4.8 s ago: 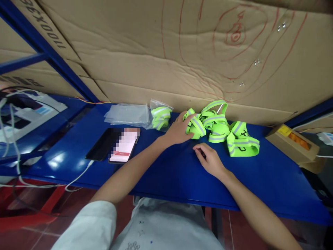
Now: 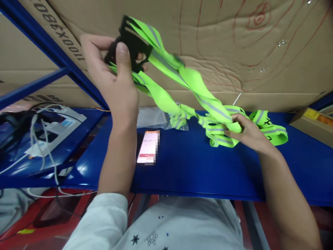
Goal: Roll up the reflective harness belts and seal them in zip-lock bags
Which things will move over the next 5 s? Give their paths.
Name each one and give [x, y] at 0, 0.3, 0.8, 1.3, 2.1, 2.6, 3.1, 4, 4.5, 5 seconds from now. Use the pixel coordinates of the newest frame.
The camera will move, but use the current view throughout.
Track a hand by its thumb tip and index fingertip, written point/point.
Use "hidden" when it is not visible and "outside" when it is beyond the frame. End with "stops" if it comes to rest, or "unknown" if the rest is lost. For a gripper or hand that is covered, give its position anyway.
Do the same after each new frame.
neon green reflective harness with black buckle: [180, 87] [196, 102] [196, 123] [185, 114] [194, 118] [199, 114] [190, 120] [210, 127] [205, 134] [205, 134]
left hand: [126, 35]/[116, 49] [165, 64]/[152, 69] [180, 87]/[181, 85] [151, 76]/[154, 64] [169, 87]/[172, 73] [159, 86]/[164, 73] [182, 100]/[185, 90] [199, 118]/[212, 106] [162, 127]/[161, 102] [157, 131]/[160, 109]
right hand: [222, 133]/[225, 124] [229, 121]/[231, 114] [223, 132]/[228, 115] [238, 155]/[240, 156] [235, 152]/[240, 147] [260, 153]/[256, 155] [241, 174]/[232, 147] [212, 130]/[209, 123] [208, 140]/[205, 130] [211, 140]/[207, 130]

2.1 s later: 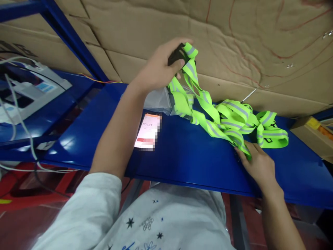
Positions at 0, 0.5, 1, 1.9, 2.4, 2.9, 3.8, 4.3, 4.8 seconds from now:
neon green reflective harness with black buckle: [203, 108] [211, 104] [206, 109] [220, 120] [212, 127] stops
empty clear zip-lock bag: [158, 101] [158, 101] [158, 101] [158, 101] [151, 98] [150, 97] [150, 97] [156, 99] [156, 99]
left hand: [183, 64]/[192, 46] [174, 58]/[182, 42] [205, 81]/[209, 70] [219, 109]/[237, 96] [165, 112]/[166, 83] [158, 115]/[164, 91] [151, 131]/[153, 99] [152, 138]/[157, 105] [151, 146]/[164, 113]
right hand: [237, 149]/[241, 145] [263, 155]/[255, 155] [242, 172]/[238, 145] [221, 125]/[217, 116] [213, 134]/[210, 122] [216, 135]/[213, 123] [217, 134]/[212, 126] stops

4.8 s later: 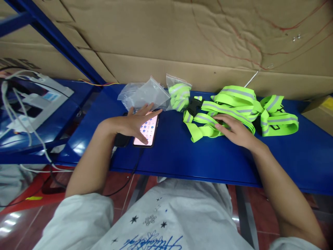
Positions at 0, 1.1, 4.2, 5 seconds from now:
neon green reflective harness with black buckle: [209, 119] [209, 119] [236, 100] [208, 94]
right hand: [215, 126]/[211, 119] [215, 130]/[210, 122] [323, 164]/[313, 162] [234, 139]/[243, 123]

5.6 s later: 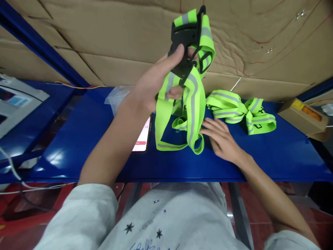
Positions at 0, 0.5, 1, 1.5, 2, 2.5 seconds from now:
neon green reflective harness with black buckle: [186, 90] [188, 84] [195, 97] [202, 126] [198, 128] [195, 128]
left hand: [189, 43]/[193, 56] [159, 31]/[161, 43] [181, 59]/[174, 63] [201, 114]/[216, 109] [197, 127]/[204, 120] [196, 125]/[203, 121]
right hand: [210, 141]/[197, 133] [217, 138]/[216, 137] [236, 144]/[237, 127] [208, 124]/[212, 105] [199, 133]/[206, 111] [200, 132]/[205, 113]

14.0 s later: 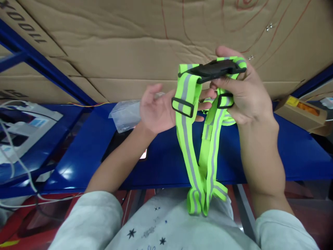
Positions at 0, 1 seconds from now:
neon green reflective harness with black buckle: [204, 122] [192, 122]
left hand: [168, 84]/[192, 87] [203, 107]/[201, 106]
right hand: [206, 81]/[219, 53] [201, 113]/[189, 82]

